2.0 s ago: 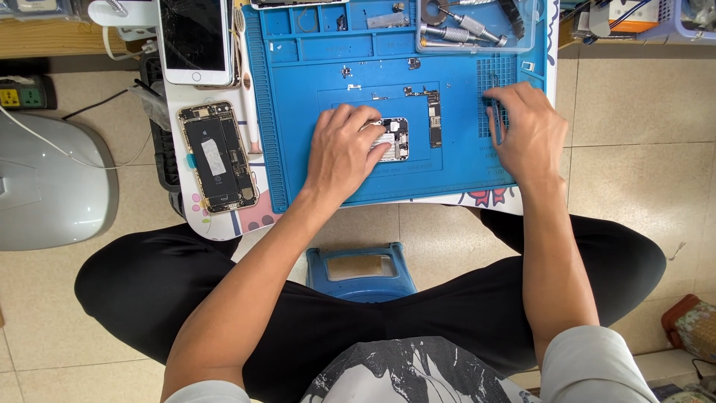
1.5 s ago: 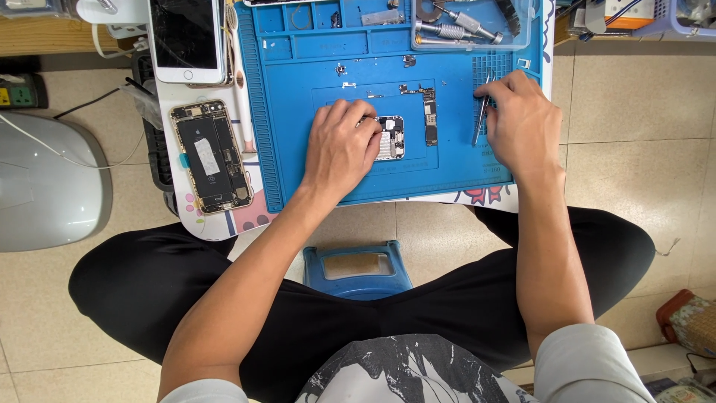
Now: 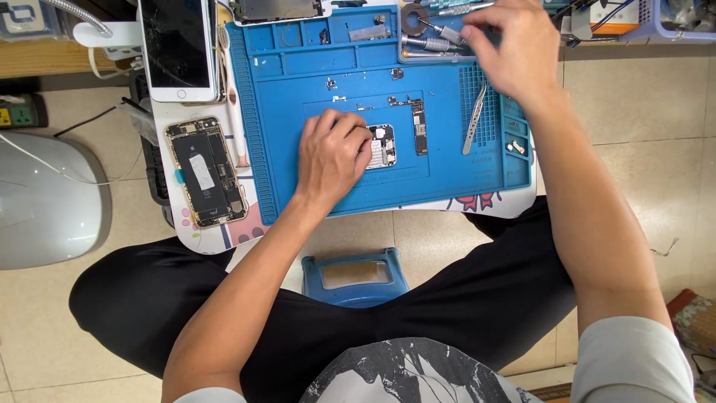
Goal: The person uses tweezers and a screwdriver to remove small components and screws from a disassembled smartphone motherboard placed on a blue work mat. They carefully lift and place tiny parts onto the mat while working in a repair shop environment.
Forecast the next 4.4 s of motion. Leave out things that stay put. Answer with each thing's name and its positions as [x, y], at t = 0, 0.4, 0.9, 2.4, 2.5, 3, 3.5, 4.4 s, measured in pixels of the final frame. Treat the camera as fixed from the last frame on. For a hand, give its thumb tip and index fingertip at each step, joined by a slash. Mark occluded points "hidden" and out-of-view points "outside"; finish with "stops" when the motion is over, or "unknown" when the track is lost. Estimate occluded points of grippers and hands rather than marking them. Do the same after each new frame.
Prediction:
silver precision screwdriver: [450, 35] [450, 34] [456, 32] [393, 116] [391, 118] [389, 119] [380, 129] [375, 131]
open silver phone chassis: [375, 147] [375, 147] [375, 147] [360, 146] stops
left hand: [369, 135]/[367, 135] [371, 141]/[369, 139] [381, 167]/[372, 137] stops
right hand: [465, 25]/[466, 24] [454, 38]/[462, 31] [462, 36]/[473, 27] [381, 128]/[380, 121] [380, 128]/[379, 121] [380, 131]/[380, 123] [377, 133]/[371, 107] [377, 121]/[390, 116]

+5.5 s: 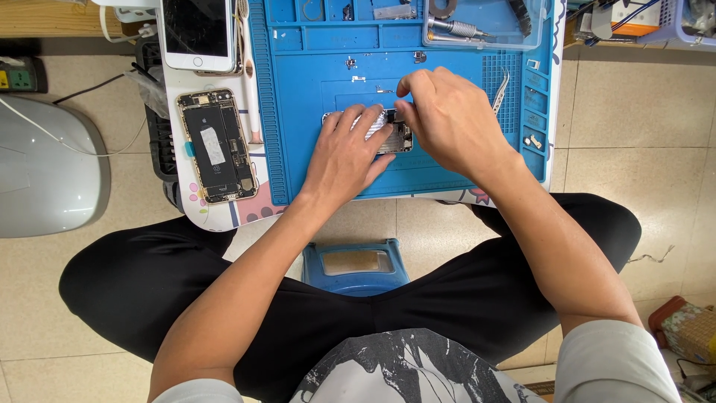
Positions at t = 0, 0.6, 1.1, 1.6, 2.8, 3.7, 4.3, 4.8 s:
curved metal tweezers: [499, 96] [499, 96] [499, 96] [499, 96] [499, 96] [491, 102] [453, 100] [446, 100]
silver precision screwdriver: [401, 113] [401, 115] [404, 114] [419, 107] [481, 15] stops
right hand: [401, 101]/[411, 93] [408, 103]/[407, 96] [403, 113]/[406, 108] [413, 110]/[419, 99] [496, 10]/outside [499, 106]/[476, 95] [437, 115]/[429, 106] [426, 113]/[424, 111]

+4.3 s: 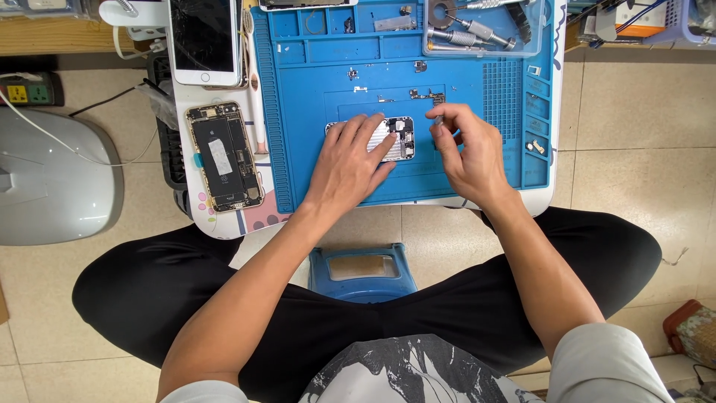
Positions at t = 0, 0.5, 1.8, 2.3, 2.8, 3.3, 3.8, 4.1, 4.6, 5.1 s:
curved metal tweezers: [443, 121] [440, 119] [409, 133] [405, 137] [400, 148] [400, 145] [403, 140] [404, 138] [402, 137] [405, 148]
right hand: [438, 124]/[430, 115] [427, 122]/[425, 120] [405, 131]/[402, 128] [404, 134]/[404, 133] [400, 141]/[400, 141] stops

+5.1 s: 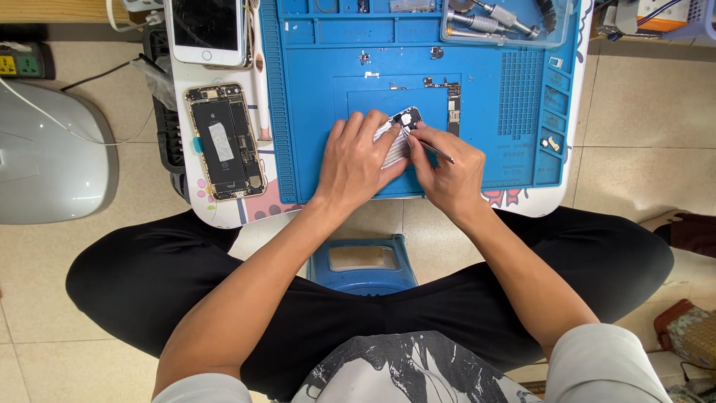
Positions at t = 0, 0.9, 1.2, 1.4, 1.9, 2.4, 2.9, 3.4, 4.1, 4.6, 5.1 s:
curved metal tweezers: [431, 148] [433, 146] [431, 146] [430, 146] [428, 148] [431, 145] [432, 144] [430, 143] [424, 146] [426, 147] [452, 137]
right hand: [411, 136]/[411, 134] [410, 135]/[411, 133] [410, 135]/[410, 134] [410, 136]/[410, 135] [409, 137]/[409, 135] [411, 134]/[409, 133] [412, 132]/[411, 132] [411, 133]/[410, 133] [409, 139]/[407, 138] [413, 138]/[406, 136] [427, 127]/[422, 120]

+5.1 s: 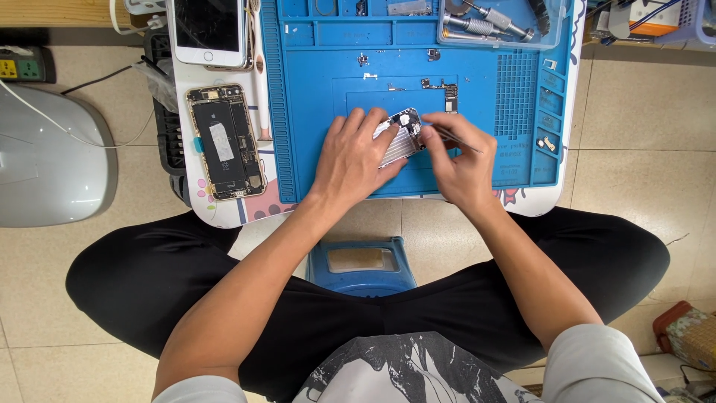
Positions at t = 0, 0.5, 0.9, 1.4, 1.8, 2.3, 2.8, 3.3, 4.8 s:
curved metal tweezers: [450, 135] [444, 105] [411, 133] [405, 133] [404, 134] [401, 135] [398, 133] [396, 137] [401, 139]
open silver phone chassis: [393, 140] [383, 134] stops
left hand: [404, 157]/[395, 130] [382, 155]/[384, 130] [376, 156]/[373, 137] [376, 154]/[375, 136] [377, 156]/[377, 137] stops
right hand: [426, 126]/[421, 119] [449, 110]/[445, 88] [409, 129]/[406, 131] [407, 131]/[405, 133] [406, 131]/[403, 133] [406, 130]/[404, 132] [406, 134]/[405, 131] [401, 136]/[403, 136] [405, 135]/[402, 137]

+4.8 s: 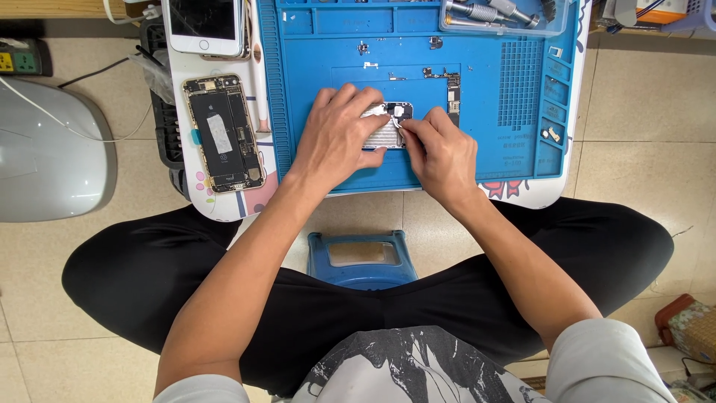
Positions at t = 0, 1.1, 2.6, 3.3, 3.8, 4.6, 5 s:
curved metal tweezers: [403, 130] [405, 131] [404, 128] [435, 105] [439, 124] stops
right hand: [407, 126]/[404, 128] [405, 128]/[403, 127] [408, 126]/[408, 126] [438, 111]/[445, 90] [446, 109]/[421, 107] [416, 113]/[417, 113] [415, 114]/[415, 114]

